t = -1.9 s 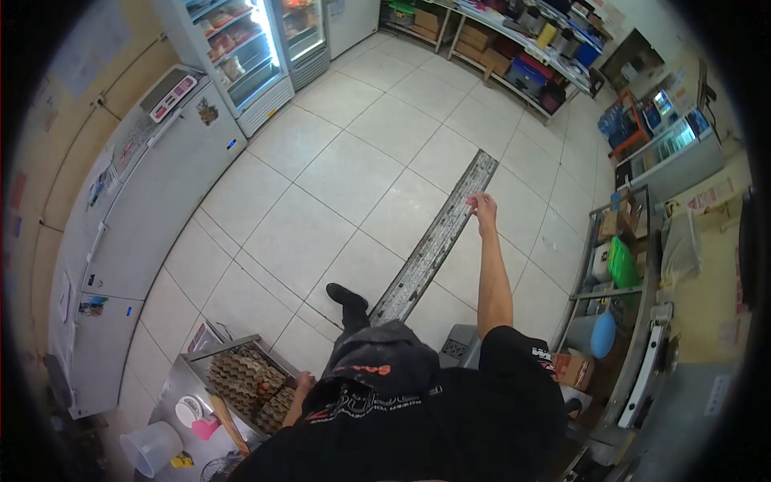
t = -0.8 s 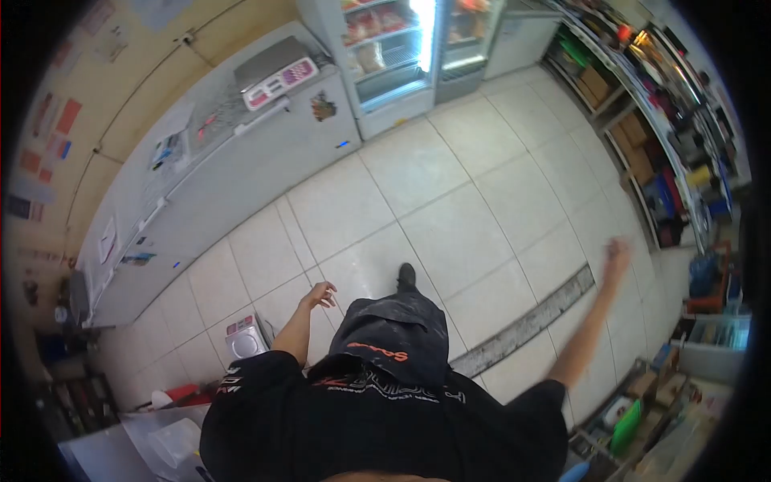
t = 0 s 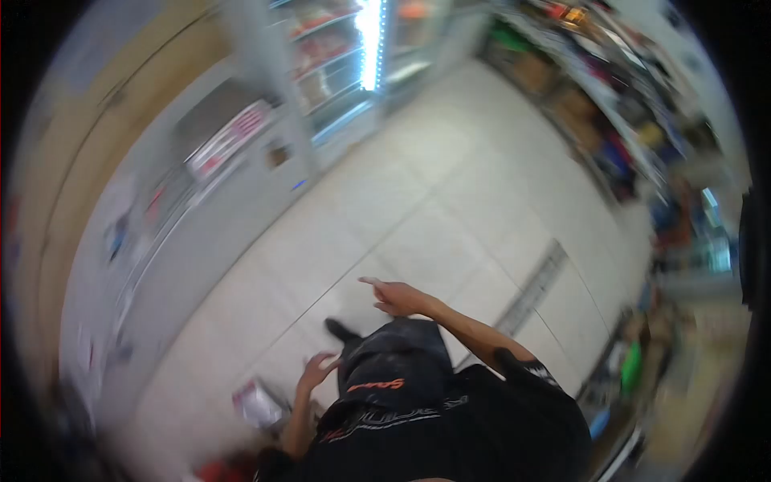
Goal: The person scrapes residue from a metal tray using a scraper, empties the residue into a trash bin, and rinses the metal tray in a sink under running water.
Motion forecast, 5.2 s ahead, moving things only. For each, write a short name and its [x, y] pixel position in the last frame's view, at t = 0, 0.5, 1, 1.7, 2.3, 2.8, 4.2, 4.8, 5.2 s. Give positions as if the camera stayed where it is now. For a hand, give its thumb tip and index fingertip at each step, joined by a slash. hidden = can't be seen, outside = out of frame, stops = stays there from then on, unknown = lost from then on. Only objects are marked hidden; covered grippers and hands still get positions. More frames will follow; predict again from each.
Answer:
left hand: [340, 362]/[337, 355] [293, 299]/[296, 297] [415, 299]/[413, 300] [355, 309]/[354, 314] [271, 327]/[274, 331] [196, 332]/[203, 335] [146, 433]/[147, 432] [150, 457]/[152, 460] outside
right hand: [384, 301]/[385, 296] [489, 390]/[493, 393] [469, 365]/[472, 360] [486, 377]/[487, 377] [383, 235]/[385, 228] [326, 289]/[328, 288] [105, 386]/[107, 383] [106, 448]/[108, 447] [108, 420]/[108, 419]

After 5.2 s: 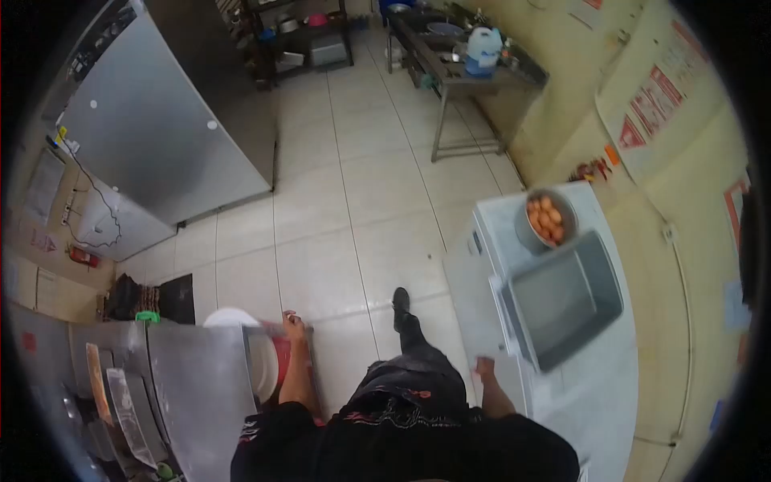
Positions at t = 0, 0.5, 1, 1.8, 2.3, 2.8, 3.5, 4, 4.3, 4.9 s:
left hand: [297, 318]/[296, 314] [302, 251]/[303, 255] [260, 155]/[261, 155] [262, 98]/[262, 98] [265, 56]/[266, 54] [262, 21]/[263, 23] outside outside outside outside
right hand: [472, 361]/[475, 361] [413, 194]/[413, 197] [347, 117]/[349, 119] [312, 47]/[313, 49] [315, 49]/[316, 51] [304, 31]/[305, 32] [289, 45]/[291, 47] [290, 46]/[291, 47] [290, 30]/[291, 30] outside

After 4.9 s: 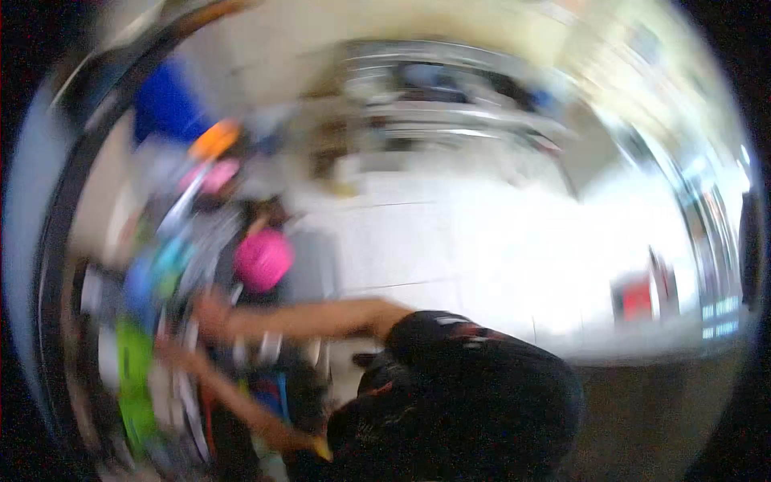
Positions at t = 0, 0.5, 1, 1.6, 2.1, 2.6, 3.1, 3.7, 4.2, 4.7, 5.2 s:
metal scraper with black handle: hidden [436, 265] [550, 255] [583, 262] [601, 265] [638, 246] [678, 229] [665, 225] [682, 214] [679, 225] [691, 222]
left hand: [200, 306]/[190, 301] [291, 242]/[280, 236] [471, 246]/[472, 237] [516, 207]/[512, 209] [625, 188]/[624, 189] [606, 191]/[602, 192] [646, 195]/[644, 197] [646, 191]/[644, 192] [656, 188]/[654, 190] [677, 196]/[675, 198] [669, 192]/[668, 193]
right hand: [201, 326]/[195, 311] [450, 281]/[450, 285] [554, 266]/[548, 275] [564, 299]/[557, 305] [602, 264]/[596, 265] [638, 246]/[634, 248] [676, 228]/[675, 227] [664, 224]/[663, 227] [681, 213]/[679, 214] [679, 224]/[677, 222] [691, 220]/[689, 221]

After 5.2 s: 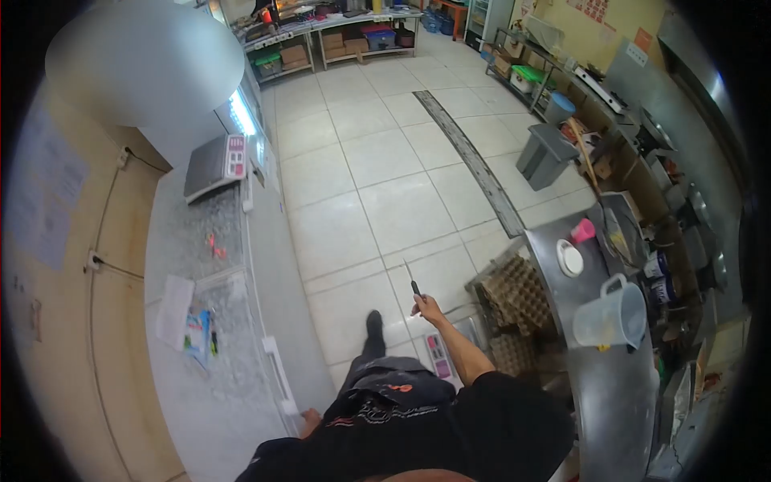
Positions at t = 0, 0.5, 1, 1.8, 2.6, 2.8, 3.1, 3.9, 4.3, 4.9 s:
metal scraper with black handle: [413, 284] [474, 263] [490, 199] [546, 184] [626, 216] [630, 221] [641, 247] [703, 355] [682, 385] [675, 421]
left hand: [309, 404]/[313, 407] [338, 194]/[337, 199] [403, 162]/[400, 168] [571, 115]/[569, 119] [602, 164]/[599, 164] [625, 185]/[621, 186] [674, 243]/[672, 243] [698, 350]/[693, 357] [685, 380]/[689, 386] [689, 388]/[693, 395]
right hand: [414, 298]/[415, 305] [467, 266]/[460, 274] [483, 199]/[482, 204] [543, 176]/[535, 179] [624, 210]/[620, 212] [629, 215]/[625, 218] [642, 241]/[636, 243] [702, 350]/[701, 355] [682, 384]/[681, 385] [674, 420]/[672, 421]

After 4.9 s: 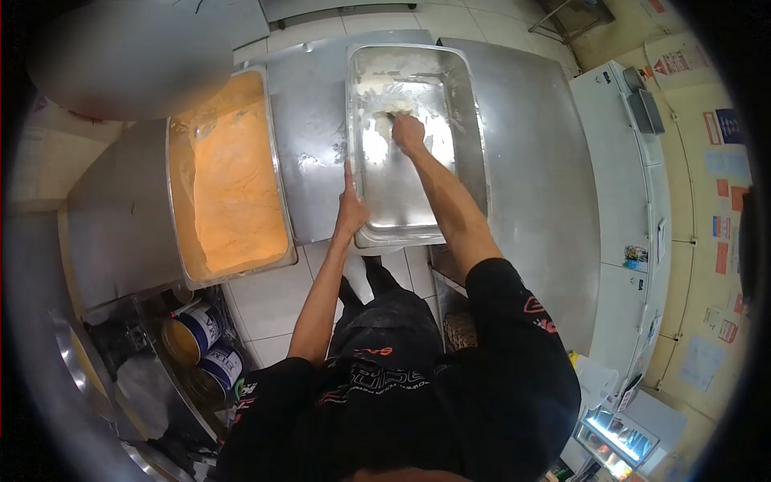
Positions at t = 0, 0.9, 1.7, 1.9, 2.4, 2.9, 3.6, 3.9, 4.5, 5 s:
metal scraper with black handle: [389, 117] [397, 136] [421, 195] [417, 116] [374, 145] [361, 122] [390, 122] [392, 170] [467, 436] [432, 450]
metal tray with white floury residue: [416, 142] [403, 154] [408, 160] [409, 160] [411, 161] [408, 162] [406, 167] [406, 166] [526, 249] [545, 279]
left hand: [362, 199]/[346, 158] [352, 217]/[335, 181] [356, 225]/[340, 189] [358, 220]/[343, 186] [366, 232]/[354, 202] [377, 236]/[361, 210] [374, 244]/[359, 219] [370, 239]/[360, 220] [466, 264]/[471, 253] [519, 288]/[521, 279]
right hand: [399, 123]/[401, 127] [404, 152]/[410, 145] [431, 184]/[433, 184] [418, 130]/[420, 132] [378, 162]/[379, 153] [364, 137]/[367, 139] [389, 129]/[390, 132] [403, 167]/[405, 167] [454, 435]/[446, 432] [430, 453]/[422, 449]

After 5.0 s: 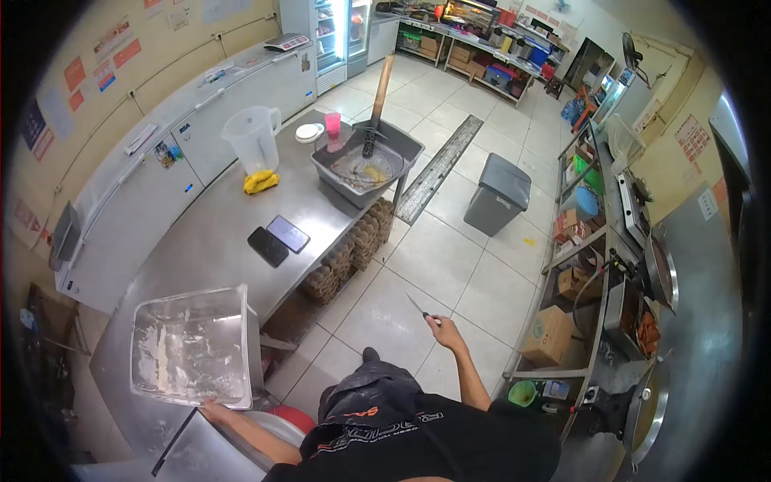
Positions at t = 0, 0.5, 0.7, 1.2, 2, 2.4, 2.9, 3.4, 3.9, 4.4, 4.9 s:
metal scraper with black handle: [423, 312] [326, 282] [248, 263] [210, 230] [217, 216] [208, 223] [211, 225] [176, 291] [135, 294] [146, 306] [192, 342]
metal tray with white floury residue: [195, 347] [179, 332] [171, 321] [160, 290] [151, 273] [153, 273] [166, 288] [183, 302] [183, 308] [173, 312] [172, 324]
left hand: [211, 399]/[206, 398] [189, 382]/[184, 379] [179, 374]/[165, 367] [172, 357]/[160, 347] [153, 332]/[151, 342] [154, 331]/[151, 334] [160, 333]/[161, 333] [157, 321]/[150, 327] [163, 330]/[156, 328] [161, 341]/[154, 343] [159, 384]/[156, 392]
right hand: [426, 319]/[430, 320] [329, 296]/[337, 295] [251, 287]/[259, 293] [198, 245]/[199, 254] [204, 228]/[203, 243] [201, 227]/[198, 240] [203, 236]/[208, 248] [177, 293]/[177, 286] [139, 297]/[140, 295] [148, 305]/[145, 299] [192, 342]/[193, 338]

